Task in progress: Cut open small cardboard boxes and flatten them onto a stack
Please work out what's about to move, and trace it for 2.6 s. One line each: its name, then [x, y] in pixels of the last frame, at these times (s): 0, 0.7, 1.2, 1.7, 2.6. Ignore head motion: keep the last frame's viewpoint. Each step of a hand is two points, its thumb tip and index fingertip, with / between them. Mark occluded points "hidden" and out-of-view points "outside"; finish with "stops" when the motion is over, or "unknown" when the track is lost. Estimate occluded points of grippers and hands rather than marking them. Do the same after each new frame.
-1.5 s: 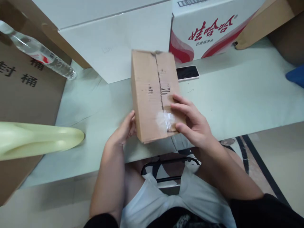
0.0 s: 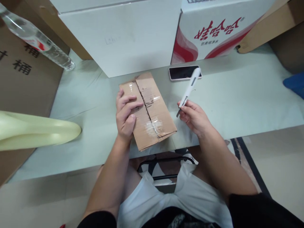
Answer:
white utility knife: [189, 91] [237, 144] [201, 144] [194, 147] [253, 117]
left hand: [135, 115]/[142, 106] [140, 114]/[148, 104] stops
right hand: [178, 108]/[177, 106] [181, 123]/[182, 122] [169, 125]/[164, 123] [168, 125]/[164, 124] [208, 120]/[208, 116]

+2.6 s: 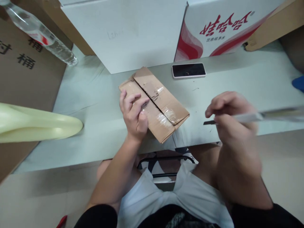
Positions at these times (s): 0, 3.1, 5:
small brown taped cardboard box: [154, 104] [156, 87] [152, 119]
right hand: [211, 119]/[211, 115] [176, 109]/[188, 93] [199, 98]/[194, 93]

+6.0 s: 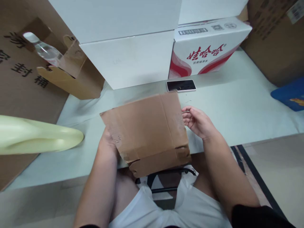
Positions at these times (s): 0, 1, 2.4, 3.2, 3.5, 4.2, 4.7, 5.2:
small brown taped cardboard box: [148, 133] hidden [239, 56] stops
small brown taped cardboard box: [76, 75] [76, 75] hidden [114, 134] [137, 124] [142, 117] [143, 121] [131, 97]
left hand: [117, 114]/[122, 120] [118, 110]/[123, 109] [76, 114]/[83, 117] [85, 107]/[94, 102] [111, 107]/[117, 111] [122, 109]/[110, 101] [120, 111]/[127, 107] [99, 107]/[110, 106]

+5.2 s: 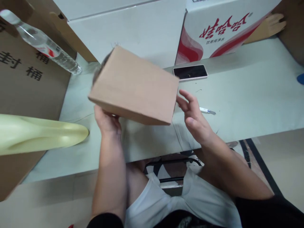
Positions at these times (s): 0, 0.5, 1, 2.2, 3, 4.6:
small brown taped cardboard box: [135, 87] [162, 97] [155, 101] [159, 98] stops
white utility knife: [204, 110] [204, 110] [204, 110] hidden [233, 133] hidden
left hand: [100, 100]/[112, 98] [147, 113]/[148, 111] [151, 118]/[157, 105] [156, 115]/[161, 102] [155, 115]/[163, 103] [170, 130]/[171, 123]
right hand: [183, 120]/[175, 94] [180, 114]/[174, 104] [172, 117]/[166, 109] unknown

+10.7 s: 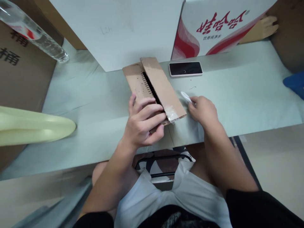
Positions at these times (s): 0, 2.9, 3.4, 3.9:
small brown taped cardboard box: [154, 94] [162, 129] [134, 86] [150, 89]
white utility knife: [189, 100] hidden hidden [194, 110]
left hand: [160, 125]/[167, 120] [126, 106]/[127, 100] [85, 93]/[103, 93] unknown
right hand: [190, 105]/[187, 105] [193, 93]/[195, 102] [184, 97]/[180, 100] [154, 122]/[158, 115]

